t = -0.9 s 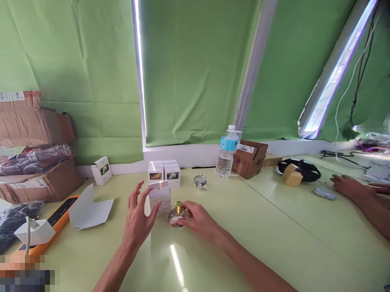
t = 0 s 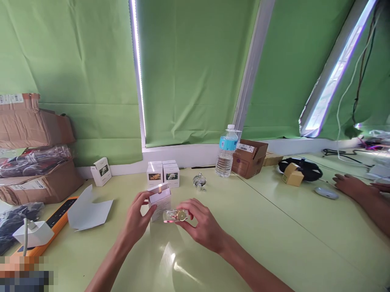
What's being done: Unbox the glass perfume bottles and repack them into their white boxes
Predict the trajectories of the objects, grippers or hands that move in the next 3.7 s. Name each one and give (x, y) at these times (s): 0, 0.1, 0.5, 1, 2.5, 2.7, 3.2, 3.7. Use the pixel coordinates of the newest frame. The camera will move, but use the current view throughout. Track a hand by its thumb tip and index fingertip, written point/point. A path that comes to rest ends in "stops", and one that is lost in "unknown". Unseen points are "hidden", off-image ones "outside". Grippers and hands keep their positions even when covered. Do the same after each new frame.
glass perfume bottle with gold top: (174, 216) (178, 212) (178, 207) (176, 215) (172, 199) hidden hidden hidden
white perfume box with flap lid: (160, 202) (161, 201) (172, 206) (174, 213) (170, 205) stops
left hand: (155, 204)/(157, 197) (157, 206)/(159, 205) (164, 216)/(169, 215) (165, 220)/(171, 208) (160, 210)/(159, 192) (162, 212)/(157, 192) (165, 215)/(162, 194) (163, 201)/(162, 196)
right hand: (179, 223)/(177, 211) (181, 218)/(181, 207) (185, 212)/(182, 201) (184, 218)/(177, 211) (185, 216)/(178, 199) (186, 213)/(181, 193) (182, 220)/(182, 190) (182, 213)/(177, 193)

